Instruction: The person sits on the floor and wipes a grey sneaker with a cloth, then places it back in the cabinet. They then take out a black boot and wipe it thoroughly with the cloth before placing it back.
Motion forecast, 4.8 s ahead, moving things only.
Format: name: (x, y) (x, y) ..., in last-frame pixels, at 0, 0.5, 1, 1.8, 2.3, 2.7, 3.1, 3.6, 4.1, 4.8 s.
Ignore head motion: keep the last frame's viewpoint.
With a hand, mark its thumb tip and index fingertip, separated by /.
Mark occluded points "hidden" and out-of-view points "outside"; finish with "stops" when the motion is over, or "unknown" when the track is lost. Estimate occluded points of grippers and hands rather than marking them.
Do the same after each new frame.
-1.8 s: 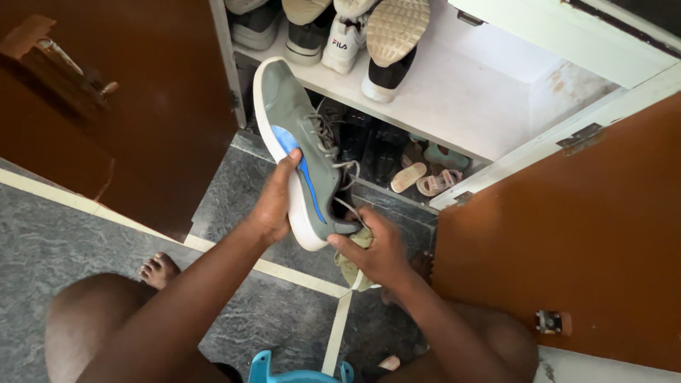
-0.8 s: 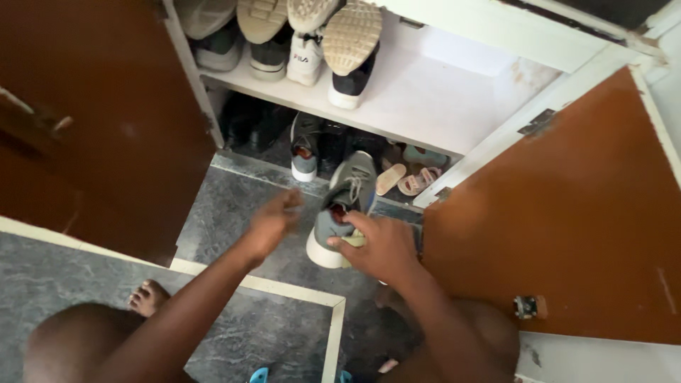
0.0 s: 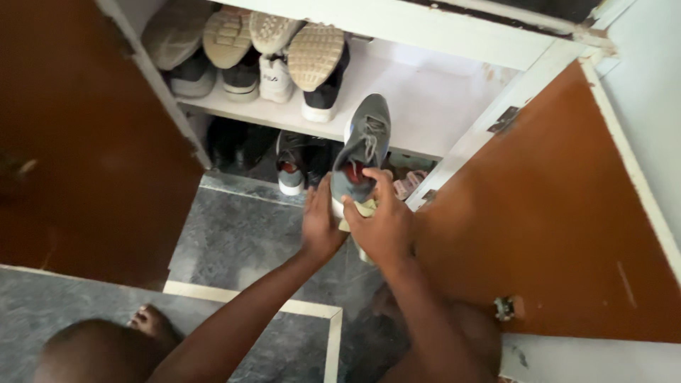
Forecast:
grey sneaker with blue stripe: (362, 154) (356, 93) (357, 89) (362, 94) stops
grey sneaker with blue stripe: (291, 162) (291, 162) (291, 162) (291, 162) (291, 162) (290, 159) (281, 165) (298, 213) (275, 222) (274, 218)
olive green cloth: (359, 216) (356, 195) (351, 193) (374, 203) (309, 255) (313, 244) (322, 241) (386, 253) (375, 228) (370, 229)
left hand: (352, 213)/(327, 174) (363, 138)/(328, 115) (364, 129)/(329, 112) (328, 194)/(316, 179) (298, 201)/(275, 191) (305, 186)/(287, 172) (283, 195)/(274, 190) (260, 247)/(258, 229) (239, 250)/(223, 224) (250, 247)/(249, 214)
right hand: (347, 199)/(367, 173) (347, 176)/(363, 162) (337, 177)/(349, 179) (415, 173)/(406, 170) (303, 249)/(314, 237) (307, 247)/(319, 234) (311, 235)/(325, 220) (354, 232)/(357, 195) (349, 243)/(348, 182) (367, 185)/(364, 175)

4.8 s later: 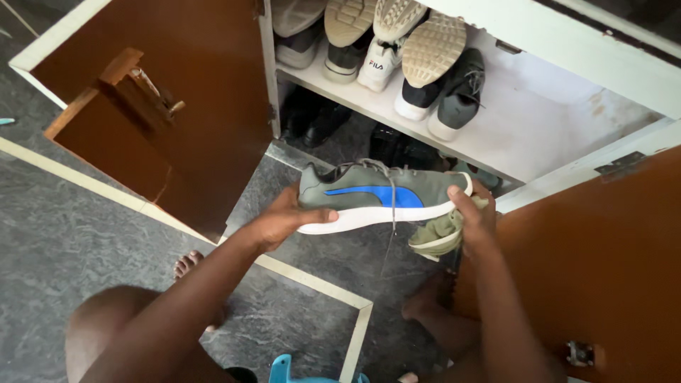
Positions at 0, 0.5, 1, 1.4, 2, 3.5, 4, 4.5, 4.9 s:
grey sneaker with blue stripe: (383, 197) (387, 192) (375, 180) (386, 206) (373, 194) (375, 187) (373, 183) (347, 154) (308, 114)
olive green cloth: (442, 232) (436, 221) (474, 209) (497, 190) (480, 195) (403, 228) stops
left hand: (333, 218)/(326, 187) (348, 210)/(338, 178) (352, 198)/(331, 173) (357, 215)/(351, 194) (350, 207)/(335, 178) (348, 202)/(335, 173) (345, 198)/(328, 171) (323, 173)/(295, 153) (287, 137)/(267, 117)
right hand: (453, 189)/(447, 178) (471, 178)/(464, 172) (526, 186)/(505, 186) (531, 188)/(526, 168) (472, 193)/(486, 181) (393, 206)/(395, 199) (392, 210)/(395, 203) (390, 212)/(392, 209) (388, 212)/(390, 207)

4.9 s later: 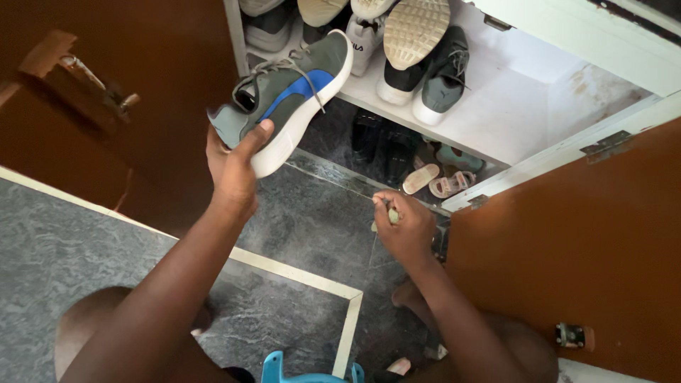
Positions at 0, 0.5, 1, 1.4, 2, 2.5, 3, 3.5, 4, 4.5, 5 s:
grey sneaker with blue stripe: (287, 99) (294, 102) (334, 148) (368, 189) (372, 192) (388, 195) (379, 203) (370, 194) (359, 194) (349, 188) (370, 204)
olive green cloth: (390, 217) (404, 212) (425, 202) (515, 180) (409, 176) (355, 233) (419, 191) (342, 211) (394, 189) (395, 185) (457, 176)
left hand: (266, 125)/(243, 105) (263, 132)/(245, 114) (302, 183)/(277, 150) (330, 210)/(317, 177) (342, 208)/(327, 178) (326, 200)/(340, 199) (332, 211)/(330, 188) (315, 197)/(324, 190) (309, 206)/(308, 181) (303, 202)/(305, 183) (334, 275)/(328, 219)
right hand: (378, 200)/(379, 195) (387, 205)/(383, 183) (466, 165)/(452, 181) (584, 186)/(554, 173) (406, 176)/(415, 149) (351, 244)/(347, 227) (408, 194)/(430, 165) (348, 216)/(333, 216) (403, 203)/(386, 184) (404, 206)/(387, 191) (454, 177)/(469, 158)

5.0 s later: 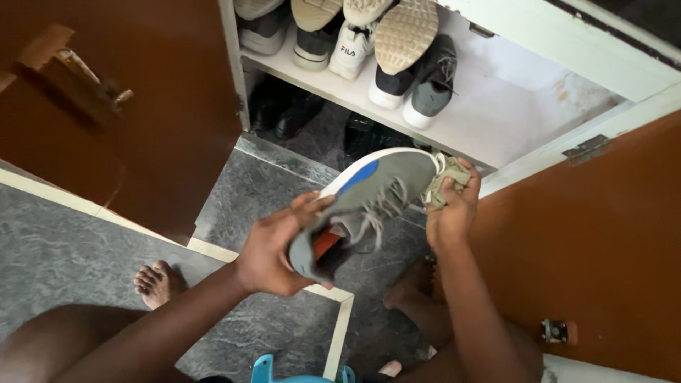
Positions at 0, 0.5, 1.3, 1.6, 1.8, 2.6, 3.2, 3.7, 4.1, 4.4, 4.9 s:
grey sneaker with blue stripe: (364, 206) (368, 230) (349, 213) (321, 183) (337, 182) (338, 243) (322, 240) (328, 235) (339, 228) (342, 209) (341, 206)
olive green cloth: (447, 180) (351, 228) (408, 190) (380, 223) (362, 243) (405, 187) (380, 203) (409, 190) (422, 192) (359, 227) (340, 237)
left hand: (328, 276)/(323, 221) (342, 275)/(349, 272) (323, 249)/(334, 211) (327, 219)/(311, 155) (322, 201)/(331, 180) (359, 251)/(345, 207) (352, 238)/(333, 201) (350, 240)/(342, 194) (363, 221)/(333, 182) (359, 189)/(329, 170) (345, 175)/(316, 176)
right hand: (444, 180)/(458, 163) (367, 245)/(350, 234) (412, 196)/(405, 173) (381, 215)/(372, 192) (367, 221)/(358, 209) (414, 191)/(407, 169) (380, 217)/(383, 206) (412, 197)/(410, 176) (415, 204)/(423, 185) (364, 242)/(365, 230) (332, 255)/(337, 253)

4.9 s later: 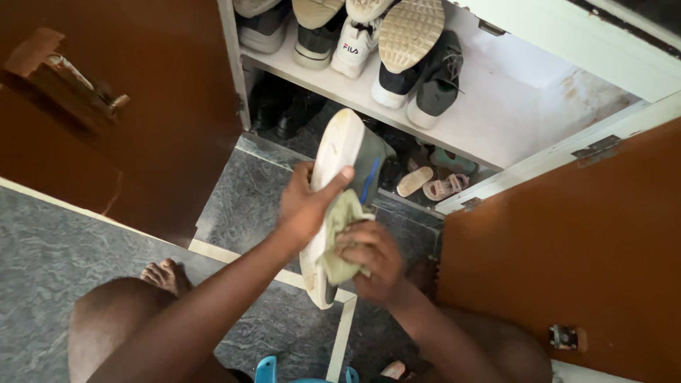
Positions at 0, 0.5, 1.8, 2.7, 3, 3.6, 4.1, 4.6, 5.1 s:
grey sneaker with blue stripe: (346, 204) (302, 167) (330, 259) (332, 201) (351, 207) (343, 218) (349, 227) (356, 233) (358, 237)
olive green cloth: (345, 236) (353, 250) (401, 216) (345, 263) (364, 226) (350, 254) (385, 208) (450, 189) (436, 194)
left hand: (350, 173)/(320, 174) (259, 140)/(295, 136) (331, 222)/(366, 244) (302, 162)/(353, 181) (341, 186)/(353, 165) (328, 187)/(355, 191) (351, 202)/(350, 181) (370, 220)/(362, 181) (359, 213)/(374, 192)
right hand: (337, 255)/(342, 253) (343, 266)/(350, 252) (379, 236)/(401, 220) (341, 276)/(339, 273) (358, 237)/(353, 224) (343, 267)/(342, 263) (387, 210)/(385, 199) (448, 193)/(458, 169) (422, 197)/(439, 179)

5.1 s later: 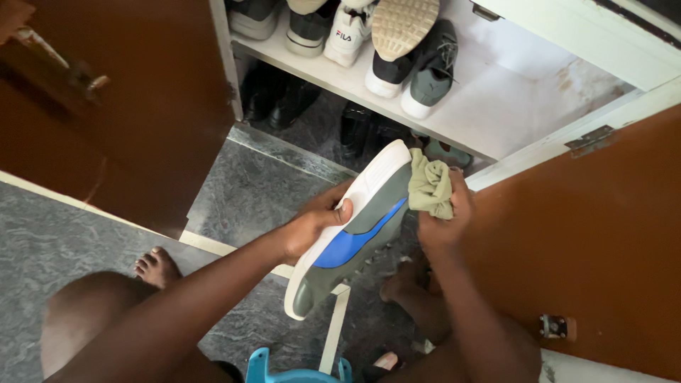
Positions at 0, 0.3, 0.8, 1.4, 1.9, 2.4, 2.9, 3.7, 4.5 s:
grey sneaker with blue stripe: (351, 230) (354, 228) (349, 223) (350, 201) (348, 198) (338, 167) (322, 144) (325, 138) (330, 148)
olive green cloth: (430, 185) (439, 191) (428, 182) (338, 253) (417, 179) (404, 196) (387, 260) (365, 243) (372, 250)
left hand: (351, 205)/(368, 184) (352, 204)/(368, 183) (351, 196)/(358, 172) (336, 178)/(343, 154) (336, 174)/(337, 144) (311, 157)/(329, 118) (305, 147)/(298, 118) (328, 155)/(313, 141) (318, 151)/(326, 147)
right hand: (416, 188)/(433, 170) (424, 181)/(445, 176) (413, 196)/(426, 174) (330, 277)/(334, 247) (415, 191)/(420, 179) (411, 196)/(413, 162) (386, 214)/(377, 195) (395, 223)/(397, 182) (387, 225)/(419, 189)

